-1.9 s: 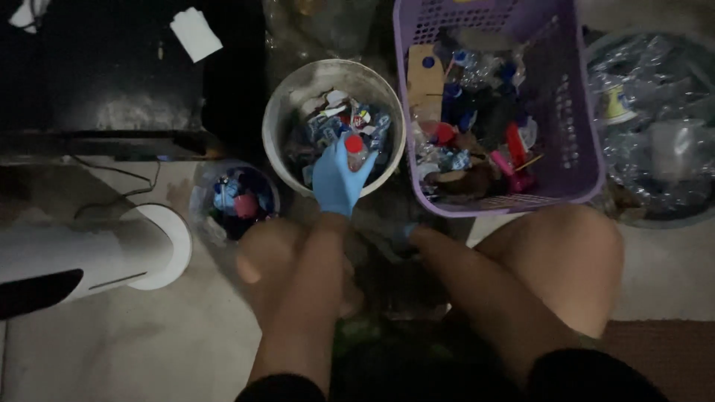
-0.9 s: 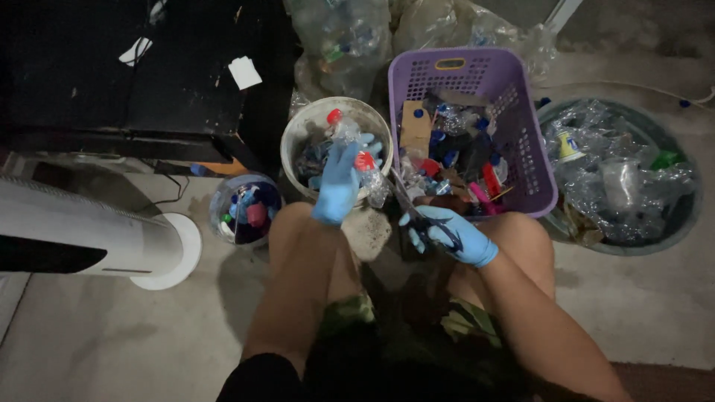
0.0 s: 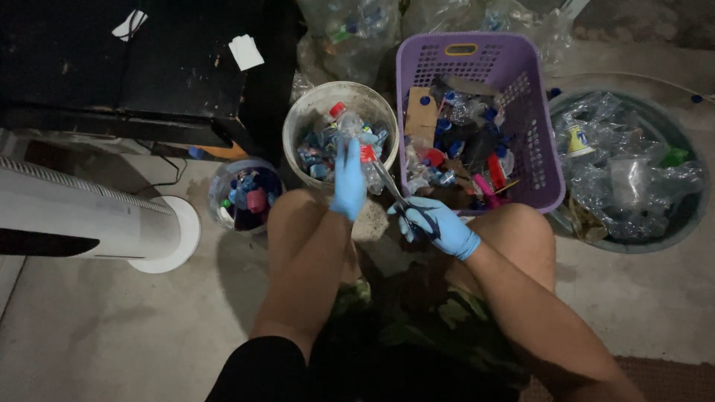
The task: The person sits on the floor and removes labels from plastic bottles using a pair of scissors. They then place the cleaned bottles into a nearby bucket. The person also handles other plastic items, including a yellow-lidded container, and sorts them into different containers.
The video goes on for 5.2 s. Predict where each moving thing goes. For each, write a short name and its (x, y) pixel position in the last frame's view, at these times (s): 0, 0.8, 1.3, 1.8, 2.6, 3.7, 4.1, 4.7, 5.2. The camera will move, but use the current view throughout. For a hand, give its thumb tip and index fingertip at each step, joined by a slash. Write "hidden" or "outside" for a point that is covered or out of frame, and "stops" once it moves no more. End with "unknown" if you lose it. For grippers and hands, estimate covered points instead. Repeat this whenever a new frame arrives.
clear plastic bottle: (361, 151) (364, 155) (367, 154) (350, 151) (404, 166) (411, 154) (416, 164) (409, 158) (408, 166)
dark-handled scissors: (401, 201) (398, 204) (408, 201) (427, 185) hidden hidden hidden hidden hidden
red bottle cap: (337, 109) (340, 115) (352, 110) (324, 117) (401, 129) (402, 117) (399, 124) (378, 132) (384, 135)
red and white bottle label: (366, 153) (368, 156) (374, 158) (356, 151) (404, 174) (408, 159) (411, 161) (410, 158) (406, 171)
left hand: (358, 140)/(347, 136) (355, 145)/(350, 133) (359, 147)/(355, 136) (347, 133)/(341, 132) (405, 151)/(398, 147) (391, 158)/(392, 155) (391, 159)/(393, 154) (396, 158)/(395, 155) (398, 164)/(394, 163)
right hand: (406, 210)/(397, 207) (400, 210)/(395, 209) (405, 205)/(408, 218) (429, 201)/(432, 192) (394, 204)/(414, 149) (419, 192)/(425, 148) (416, 180)/(426, 150) (422, 172)/(433, 146) (406, 189)/(421, 157)

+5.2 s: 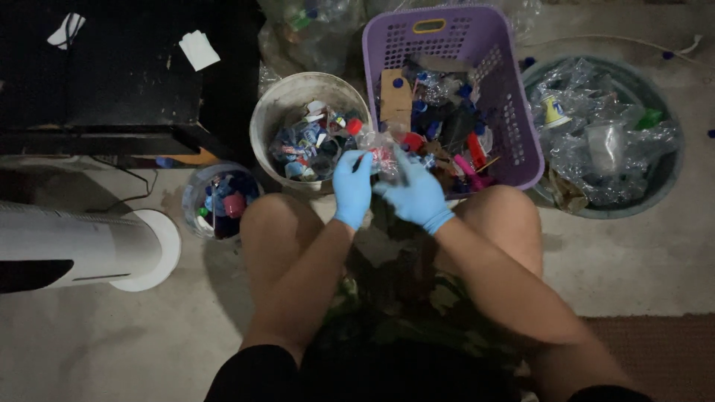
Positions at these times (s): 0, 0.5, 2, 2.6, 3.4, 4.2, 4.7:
red bottle cap: (354, 126) (368, 116) (367, 128) (373, 118) (382, 121) (377, 120) (370, 132)
red and white bottle label: (381, 161) (385, 158) (390, 167) (383, 166) (390, 181) (380, 165) (382, 173)
left hand: (372, 154)/(369, 153) (375, 153)/(371, 151) (387, 164)/(387, 169) (386, 160)/(365, 139) (393, 171)/(394, 167) (398, 175)/(383, 154) (383, 165)/(380, 161)
right hand: (382, 181)/(395, 146) (396, 181)/(394, 145) (403, 165)/(399, 170) (396, 169)/(406, 143) (407, 165)/(403, 164) (400, 168)/(395, 163) (399, 169)/(397, 166)

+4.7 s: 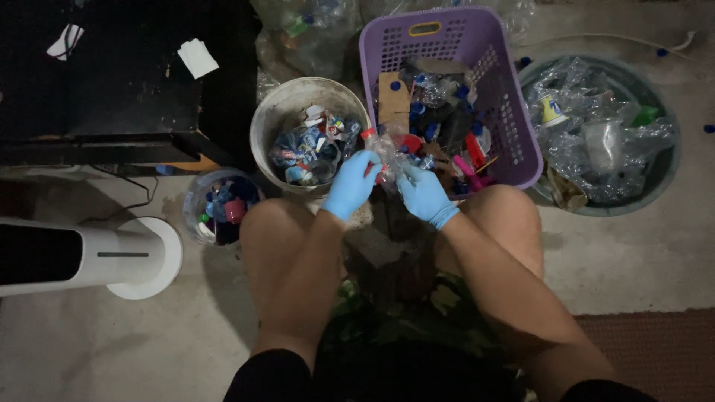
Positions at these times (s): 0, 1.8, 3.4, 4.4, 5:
clear plastic bottle: (388, 161) (385, 175) (401, 174) (401, 164) (393, 168)
red bottle cap: (368, 134) (380, 128) (384, 163) (302, 124) hidden
red and white bottle label: (380, 174) (313, 150) stops
left hand: (381, 167)/(378, 163) (378, 148)/(376, 134) (388, 171)/(386, 155) (306, 131)/(293, 116) (205, 195)/(193, 188)
right hand: (397, 170)/(395, 167) (387, 214)/(381, 195) (395, 191)/(394, 162) (407, 148)/(400, 149) (382, 166)/(383, 163)

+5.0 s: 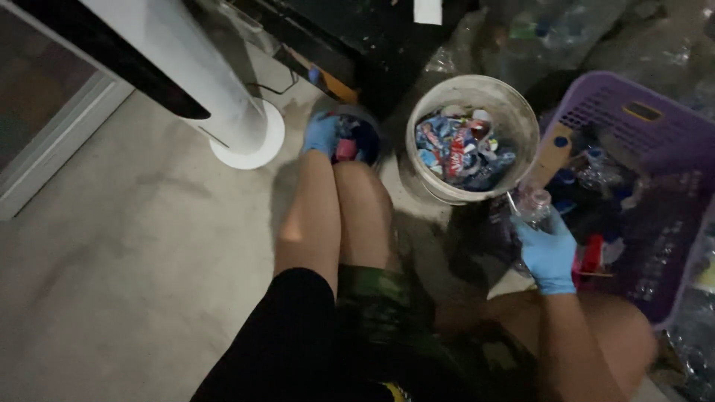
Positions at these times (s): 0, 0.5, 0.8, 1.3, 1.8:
clear plastic bottle: (533, 217) (540, 220) (538, 211) (529, 243) (524, 224)
left hand: (339, 120)/(332, 108) (335, 130)/(332, 119) (380, 100)/(378, 90) (550, 216)/(555, 206) (560, 185)/(564, 189)
right hand: (526, 208)/(525, 205) (523, 215)/(536, 206) (548, 209)/(551, 199) (534, 232)/(530, 224) (506, 240)/(495, 231)

